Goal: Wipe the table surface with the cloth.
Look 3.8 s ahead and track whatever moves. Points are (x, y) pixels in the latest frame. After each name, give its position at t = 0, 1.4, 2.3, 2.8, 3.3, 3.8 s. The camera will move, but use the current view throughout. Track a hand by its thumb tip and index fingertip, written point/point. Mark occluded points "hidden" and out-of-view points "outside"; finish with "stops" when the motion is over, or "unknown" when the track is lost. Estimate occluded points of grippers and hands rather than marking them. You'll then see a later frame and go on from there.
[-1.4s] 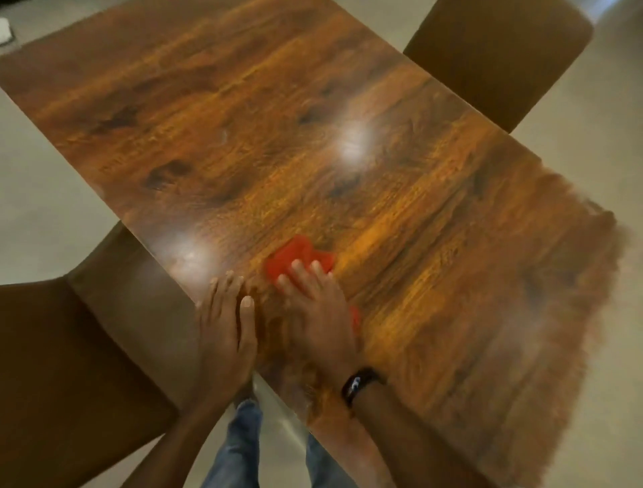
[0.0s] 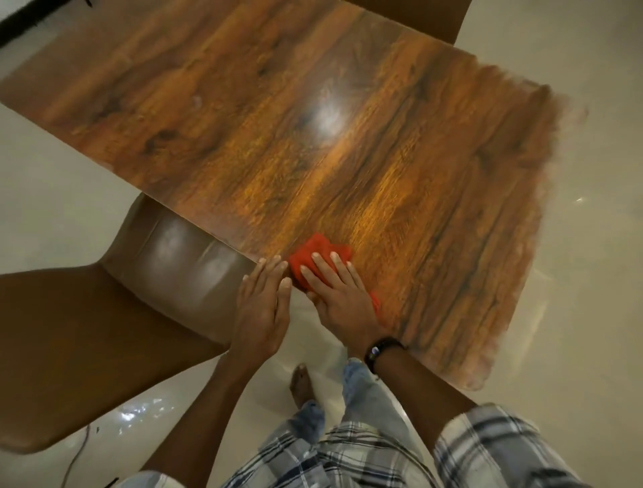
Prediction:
red cloth: (323, 262) (512, 269) (470, 60) (568, 104) (520, 80) (512, 128)
left hand: (283, 280)/(284, 260) (445, 188)/(438, 175) (433, 150)/(424, 130) (432, 150)/(425, 132) (434, 147)/(425, 134) (442, 142)/(430, 122)
right hand: (312, 292)/(306, 267) (490, 282)/(504, 261) (458, 70)/(456, 59) (556, 107)/(561, 95) (505, 82)/(508, 71) (505, 143)/(502, 125)

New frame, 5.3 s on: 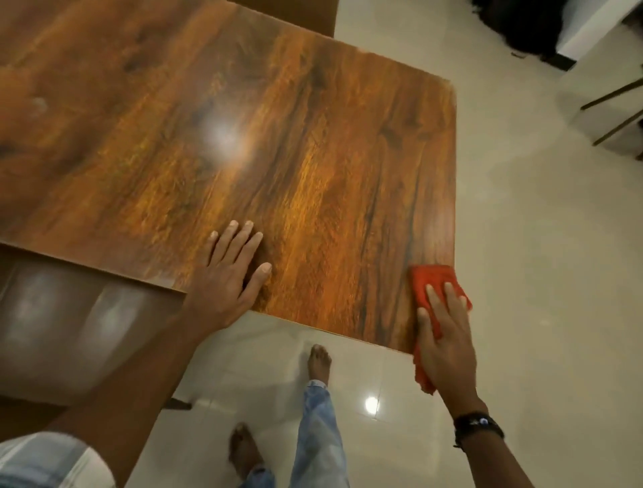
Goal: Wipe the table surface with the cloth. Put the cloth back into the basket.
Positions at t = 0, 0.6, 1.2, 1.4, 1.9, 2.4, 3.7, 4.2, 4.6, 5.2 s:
red cloth: (437, 297) (172, 235) (262, 254) (370, 228) (308, 115) (426, 82) (232, 278) (179, 306) (41, 370) outside
left hand: (264, 263)/(257, 235) (131, 255)/(128, 227) (144, 228)/(141, 205) (231, 203)/(224, 181) (307, 114)/(295, 106) (401, 122)/(391, 114) (201, 307)/(193, 281) (146, 330)/(143, 288) outside outside
right hand: (425, 310)/(432, 284) (148, 275)/(143, 240) (259, 286)/(252, 253) (361, 244)/(363, 221) (303, 130)/(297, 112) (419, 78)/(421, 70) (227, 309)/(210, 286) (158, 266)/(142, 280) (56, 300)/(38, 229) outside

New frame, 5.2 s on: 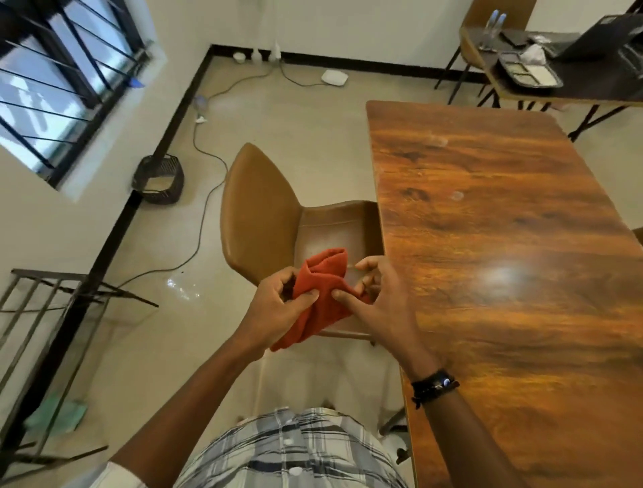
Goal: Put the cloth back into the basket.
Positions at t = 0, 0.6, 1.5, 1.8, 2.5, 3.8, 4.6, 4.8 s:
red cloth: (318, 300) (203, 307) (67, 295) (62, 280) (56, 317) (1, 363) outside outside
left hand: (317, 288)/(316, 278) (194, 306)/(189, 295) (46, 366)/(39, 379) outside outside outside outside outside
right hand: (335, 293)/(354, 271) (213, 275)/(213, 276) (53, 203)/(37, 196) (88, 199)/(93, 186) (107, 235)/(118, 240) outside outside outside

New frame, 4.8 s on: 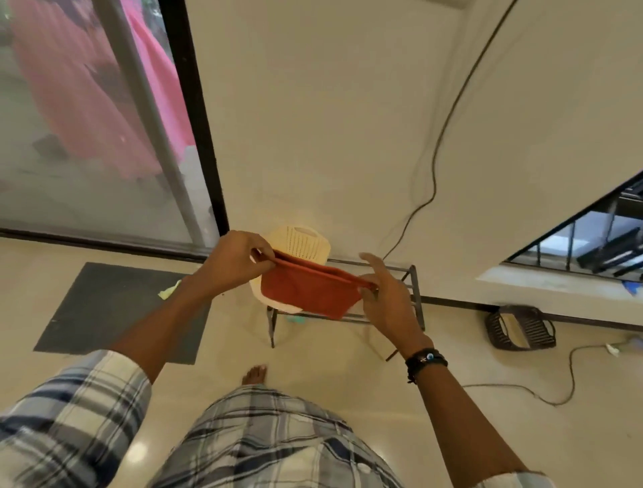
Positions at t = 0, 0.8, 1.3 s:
red cloth: (313, 288) (298, 236) (289, 270)
left hand: (272, 267)/(276, 263) (266, 226)/(273, 223) (263, 279)/(259, 276)
right hand: (360, 289)/(357, 259) (325, 248)/(321, 243) (297, 283)/(300, 285)

